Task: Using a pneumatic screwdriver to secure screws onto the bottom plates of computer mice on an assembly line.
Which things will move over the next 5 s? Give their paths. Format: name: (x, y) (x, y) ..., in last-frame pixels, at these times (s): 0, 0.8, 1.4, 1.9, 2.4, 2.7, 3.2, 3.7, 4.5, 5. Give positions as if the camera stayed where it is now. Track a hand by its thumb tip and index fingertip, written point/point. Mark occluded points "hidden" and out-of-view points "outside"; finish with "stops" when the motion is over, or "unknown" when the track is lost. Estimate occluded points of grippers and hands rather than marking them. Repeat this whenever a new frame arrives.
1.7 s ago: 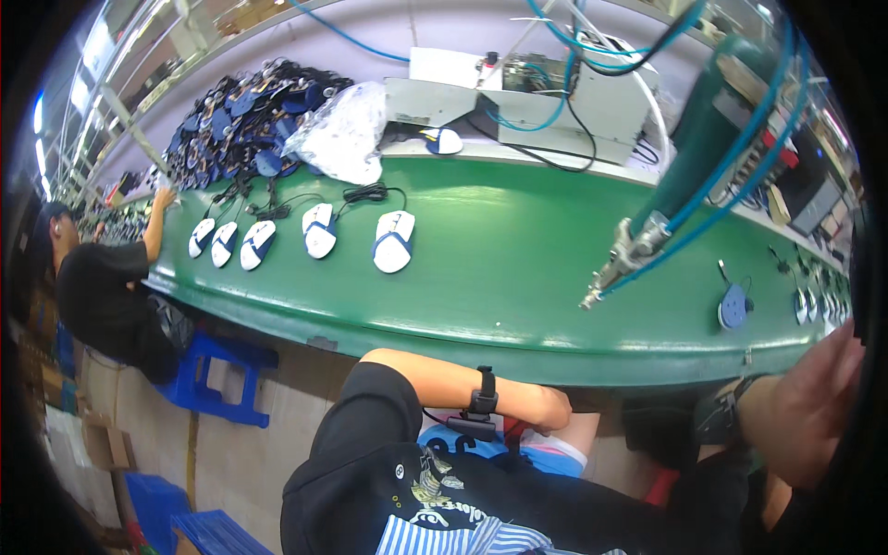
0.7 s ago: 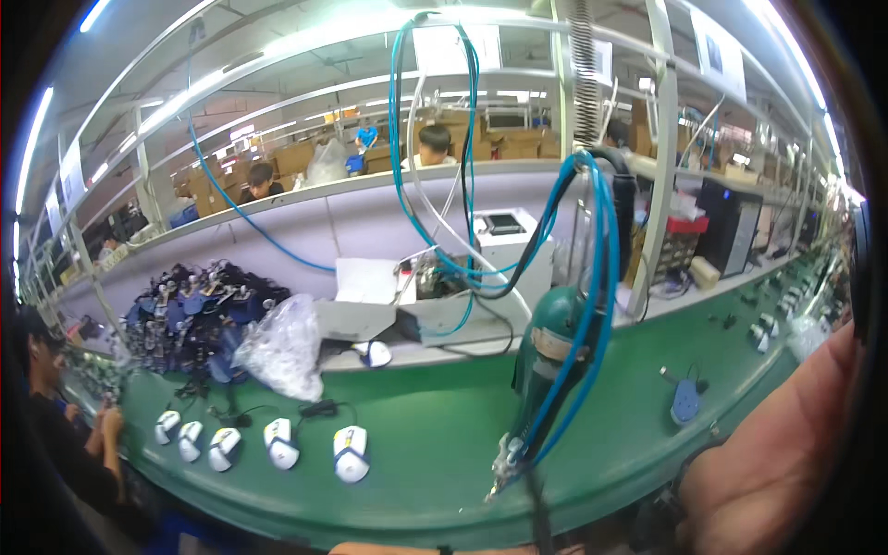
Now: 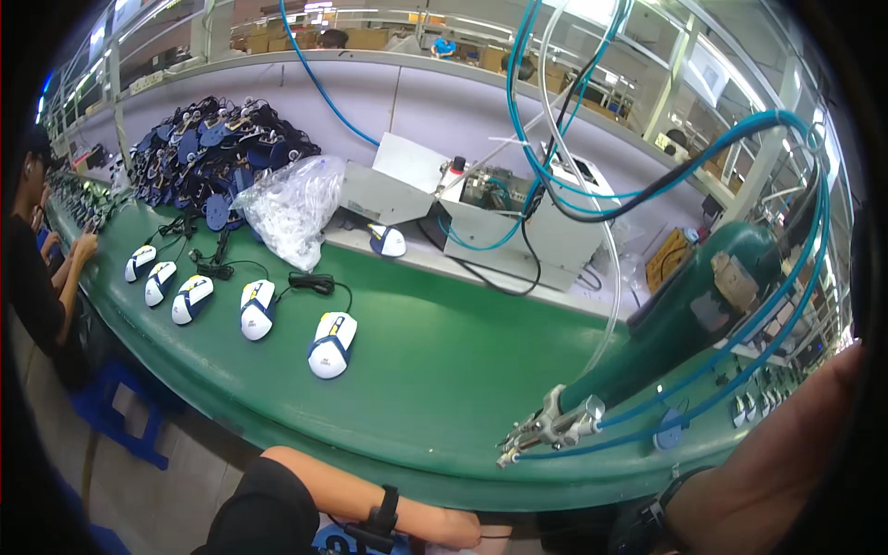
green pneumatic screwdriver: (649, 347) (649, 347) (563, 297) (613, 292) (651, 285) (667, 305) (652, 294) (642, 293) (620, 261) (633, 291)
white and blue wired mouse: (330, 344) (330, 344) (330, 344) (330, 344) (363, 359) (360, 359) (373, 355) (391, 357) (430, 358) (421, 369)
left hand: outside outside outside outside (431, 410)/(384, 388) (418, 403)/(348, 377) (398, 399)/(355, 348) (403, 384)/(390, 344) (454, 301)/(486, 315) (442, 313)/(467, 329)

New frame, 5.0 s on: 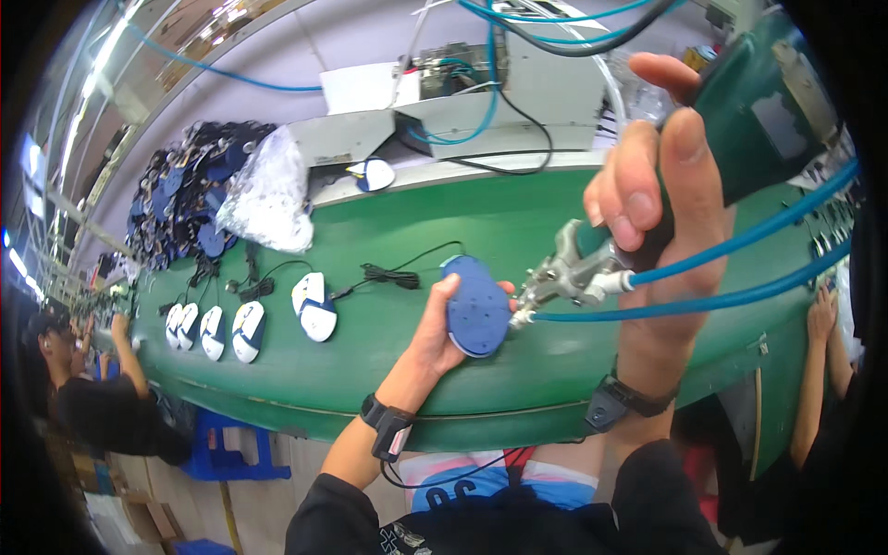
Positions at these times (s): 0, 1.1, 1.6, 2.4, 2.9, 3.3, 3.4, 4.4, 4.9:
green pneumatic screwdriver: (687, 187) (564, 249) (551, 260) (605, 218) (601, 230) (683, 259) (639, 232) (585, 235) (656, 264)
white and blue wired mouse: (475, 305) (475, 312) (476, 314) (480, 321) (478, 325) (487, 327) (485, 327) (474, 330) (480, 334)
left hand: (456, 271)/(495, 272) (445, 269)/(491, 277) (445, 270)/(492, 276) (456, 275)/(505, 288) (461, 274)/(510, 289) (463, 275)/(511, 291) (462, 276)/(514, 288) (458, 275)/(509, 288) (457, 272)/(507, 283)
right hand: (696, 104)/(635, 62) (599, 204)/(535, 214) (612, 204)/(534, 203) (673, 147)/(607, 150) (611, 144)/(578, 158) (768, 199)/(700, 163) (694, 159)/(632, 150) (602, 161)/(565, 166) (744, 213)/(673, 177)

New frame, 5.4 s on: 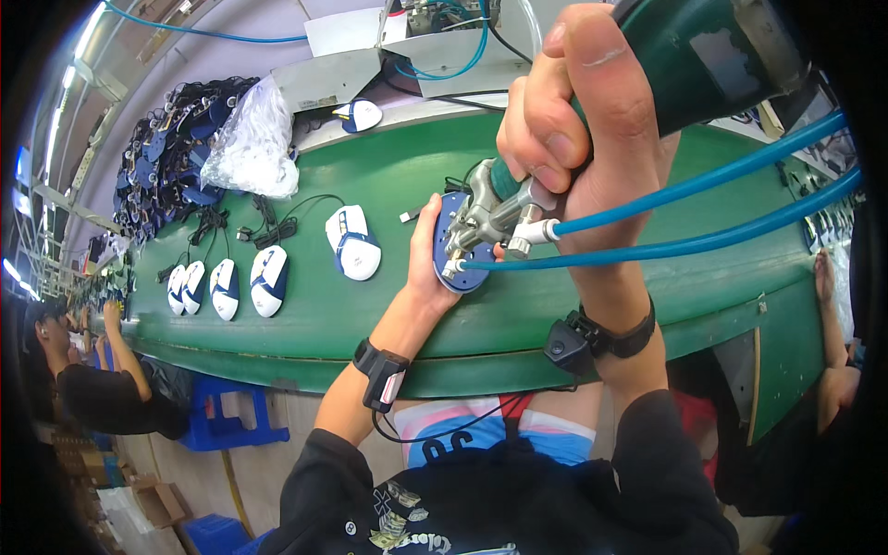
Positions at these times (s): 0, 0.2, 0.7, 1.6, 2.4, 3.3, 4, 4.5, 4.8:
green pneumatic screwdriver: (583, 122) (569, 132) (544, 141) (505, 186) (616, 128) hidden (665, 107) (652, 118) (637, 139)
white and blue wired mouse: (462, 244) (465, 244) (465, 244) (449, 237) (452, 228) (594, 219) stops
white and blue wired mouse: (352, 243) (352, 243) (352, 243) (352, 243) (352, 243) (471, 242) (554, 327) (515, 323) (509, 329)
left hand: (433, 197)/(480, 201) (435, 202)/(480, 203) (436, 201)/(485, 200) (415, 199)/(455, 204) (414, 189)/(461, 191) (467, 238)/(392, 203) (447, 294)/(494, 273) (432, 280)/(486, 275) (431, 284)/(483, 279)
right hand: (575, 30)/(545, 86) outside/(541, 56) (500, 34)/(485, 67) (514, 25)/(514, 91) (694, 22)/(610, 24) unknown

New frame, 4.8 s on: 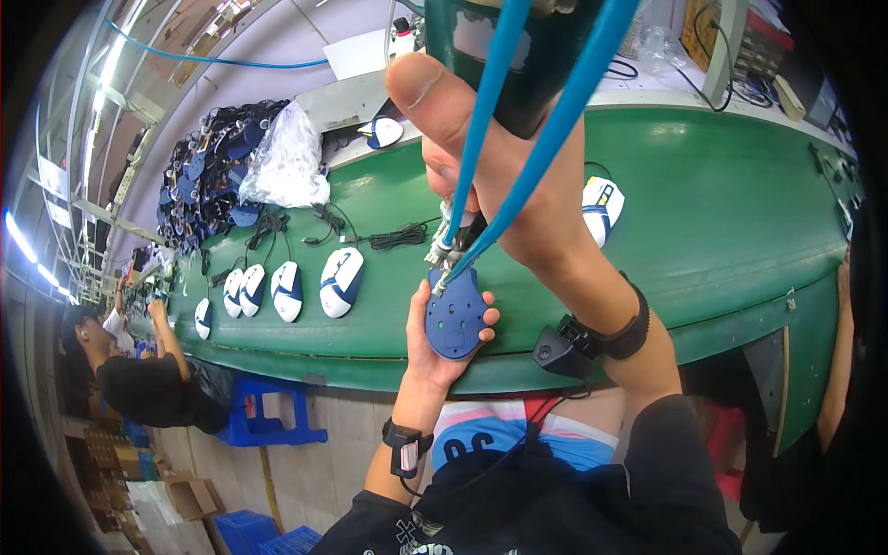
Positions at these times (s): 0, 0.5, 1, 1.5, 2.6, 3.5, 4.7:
green pneumatic screwdriver: (493, 132) (468, 146) (594, 159) (394, 373) (239, 325) (239, 325) (156, 210)
white and blue wired mouse: (454, 312) (454, 312) (465, 308) (402, 357) (248, 381) (254, 370) (386, 314)
left hand: (423, 281)/(470, 276) (423, 281)/(469, 276) (426, 277)/(469, 272) (410, 294)/(449, 290) (376, 304)/(412, 310) (385, 296)/(418, 301) (406, 286)/(449, 279)
right hand: (436, 75)/(438, 110) (366, 121)/(397, 142) (486, 82)/(476, 84) (504, 233)/(522, 163) (562, 452)/(567, 453) (583, 401)/(596, 402) outside/(300, 17)

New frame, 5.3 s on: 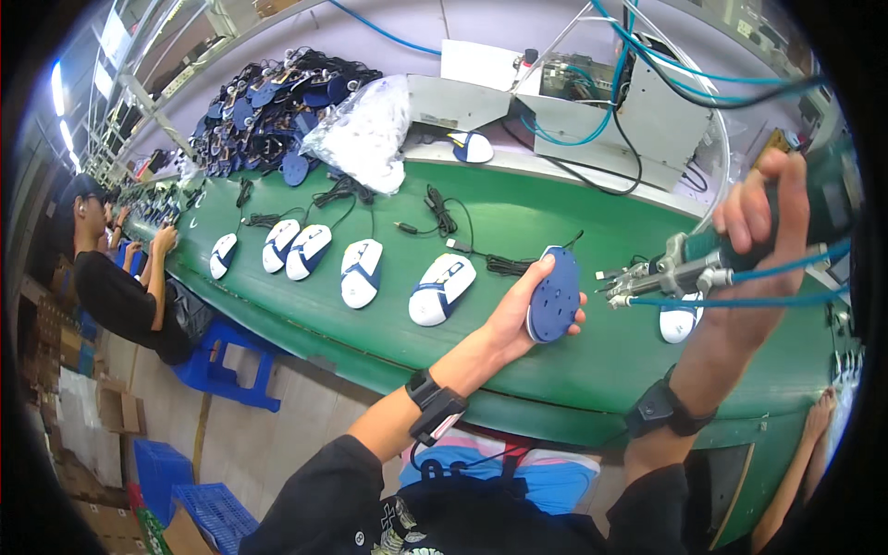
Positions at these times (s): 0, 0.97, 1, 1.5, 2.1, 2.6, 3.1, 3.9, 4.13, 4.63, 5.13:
green pneumatic screwdriver: (749, 236) (677, 216) (678, 216) (733, 248) (693, 252) (703, 249) (717, 268) (704, 263) (693, 255) (649, 275) (639, 273)
white and blue wired mouse: (554, 294) (546, 286) (546, 287) (542, 279) stops
left hand: (538, 257)/(567, 272) (548, 242)/(584, 263) (548, 242)/(585, 263) (551, 238)/(580, 252) (541, 248)/(571, 261) (551, 243)/(582, 255) (541, 240)/(566, 252) (541, 241)/(570, 251) (534, 240)/(562, 248) (530, 244)/(554, 253) (529, 243)/(556, 252)
right hand: (795, 163)/(761, 152) (749, 149)/(707, 168) (749, 153)/(708, 171) (801, 223)/(762, 237) (744, 172)/(710, 204) (745, 179)/(717, 198) (760, 197)/(734, 213) (729, 173)/(712, 204) (734, 181)/(710, 210) (715, 195)/(678, 221) (719, 195)/(676, 221)

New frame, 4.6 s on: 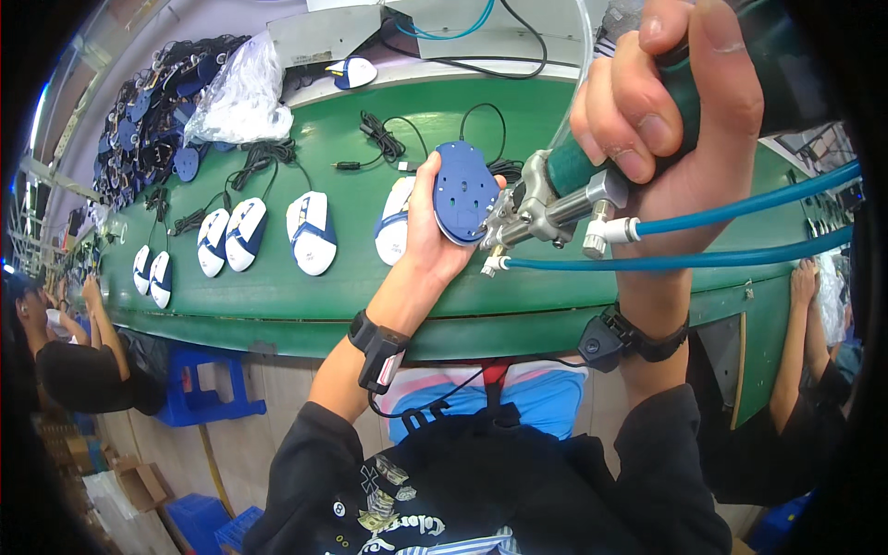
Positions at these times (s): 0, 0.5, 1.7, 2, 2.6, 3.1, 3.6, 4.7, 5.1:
green pneumatic screwdriver: (655, 118) (644, 119) hidden hidden hidden (218, 406) (693, 141) outside outside
white and blue wired mouse: (465, 193) (466, 193) (635, 197) (635, 197) (635, 197) (635, 197) (635, 197) hidden hidden
white and blue wired mouse: (394, 222) (394, 222) (394, 222) (479, 237) (461, 247) (388, 249) (404, 231) (470, 160) (449, 156)
left hand: (435, 153)/(472, 159) (434, 152)/(474, 157) (656, 210)/(632, 141) (560, 253)/(504, 171) (490, 286)/(476, 203) (408, 272)/(388, 196) (391, 208)/(442, 194) (446, 118)/(486, 130) (423, 119)/(466, 125)

